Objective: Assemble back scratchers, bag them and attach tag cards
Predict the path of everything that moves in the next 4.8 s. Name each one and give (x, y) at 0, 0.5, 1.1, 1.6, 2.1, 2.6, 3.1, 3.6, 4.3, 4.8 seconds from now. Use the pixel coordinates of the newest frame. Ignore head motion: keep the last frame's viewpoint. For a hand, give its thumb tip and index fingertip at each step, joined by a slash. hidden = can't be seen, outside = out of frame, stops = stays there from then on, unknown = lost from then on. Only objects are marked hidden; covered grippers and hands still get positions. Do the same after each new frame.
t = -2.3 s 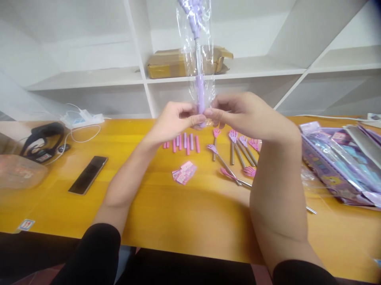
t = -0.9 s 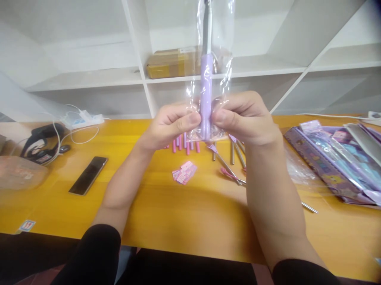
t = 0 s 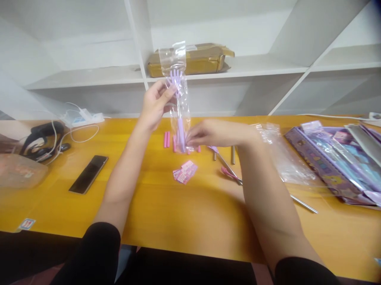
purple back scratcher in clear bag: (178, 103) (175, 133) (176, 133) (176, 133) (177, 135) (179, 136) stops
pink tag card: (188, 166) (188, 166) (188, 164) (186, 148) (185, 113) (185, 109) (197, 92) (195, 90) (188, 106) (185, 110)
left hand: (180, 81)/(176, 90) (183, 103)/(177, 101) (186, 103)/(176, 111) (184, 101)/(177, 111) (188, 94)/(172, 111) (183, 88)/(179, 110) (195, 100)/(187, 104) (188, 88)/(185, 103) (183, 89)/(182, 102) (183, 87)/(184, 100)
right hand: (189, 146)/(189, 153) (181, 173)/(181, 165) (185, 176)/(190, 163) (187, 153)/(194, 152) (192, 115)/(194, 120) (189, 112)/(189, 114) (197, 97)/(196, 90) (202, 89)/(195, 92) (192, 102)/(193, 98) (188, 109)/(188, 105)

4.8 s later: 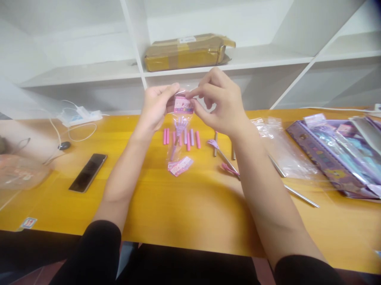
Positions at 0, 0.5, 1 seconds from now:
right hand: (187, 104)/(186, 100) (189, 102)/(196, 72) (185, 106)/(190, 103)

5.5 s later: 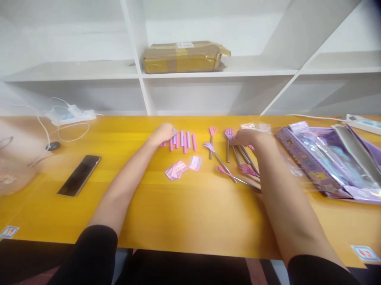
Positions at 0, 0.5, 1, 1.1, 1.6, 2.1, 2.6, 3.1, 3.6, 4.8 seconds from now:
purple handle grip: (177, 140) (177, 136) (175, 125) (174, 122) (186, 120) (189, 119) (189, 115) (190, 110) (188, 104) (188, 109)
purple-claw telescopic back scratcher rod: (235, 150) (238, 148) (238, 126) (238, 122) (265, 93) (255, 95) (258, 91) (261, 89) (262, 82) (253, 106)
left hand: (178, 133)/(173, 139) (180, 134)/(174, 141) (177, 126)/(172, 133) (176, 120)/(171, 127) (189, 125)/(182, 129) (196, 122)/(181, 128) (194, 120)/(180, 124) (195, 108)/(182, 120) (192, 104)/(183, 115) (185, 111)/(191, 110)
right hand: (231, 144)/(241, 145) (234, 141)/(241, 143) (238, 118)/(242, 124) (242, 111)/(243, 117) (278, 87)/(278, 85) (265, 86)/(265, 88) (269, 83)/(269, 86) (271, 77)/(268, 85) (293, 69)/(279, 79) (276, 93)/(269, 96)

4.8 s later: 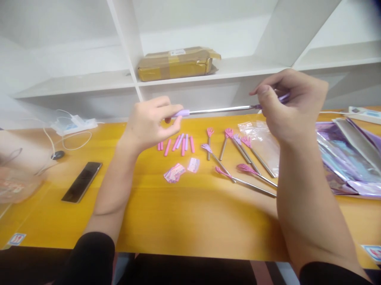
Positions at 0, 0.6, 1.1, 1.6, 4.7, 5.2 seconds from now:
purple handle grip: (178, 114) (187, 120) (191, 122) (193, 123) (94, 97) (127, 102)
purple-claw telescopic back scratcher rod: (239, 108) (228, 116) (223, 119) (223, 121) hidden hidden
left hand: (175, 116)/(181, 115) (182, 123)/(189, 123) (187, 125)/(194, 124) (191, 125)/(194, 126) (100, 94)/(102, 99) (136, 94)/(134, 107)
right hand: (259, 94)/(253, 97) (233, 104)/(228, 108) (219, 105)/(217, 113) (218, 107)/(214, 115) unknown

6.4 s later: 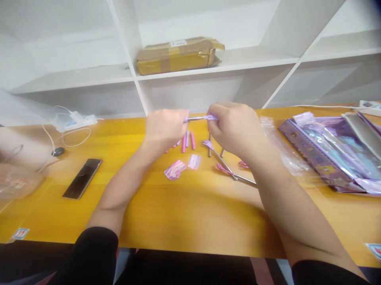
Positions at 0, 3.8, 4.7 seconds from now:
purple handle grip: (182, 120) (172, 125) (174, 125)
purple-claw telescopic back scratcher rod: (207, 118) (198, 124) (200, 124)
left hand: (183, 117)/(180, 123) (183, 116)/(176, 128) (175, 126)/(177, 129)
right hand: (213, 119)/(211, 124) (208, 119)/(203, 123) (205, 125)/(202, 128)

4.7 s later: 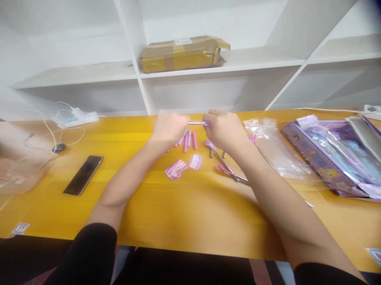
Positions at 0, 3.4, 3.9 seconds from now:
purple handle grip: (177, 123) (111, 94) (113, 97)
left hand: (178, 125)/(179, 128) (114, 93)/(116, 101) (118, 96)/(121, 105)

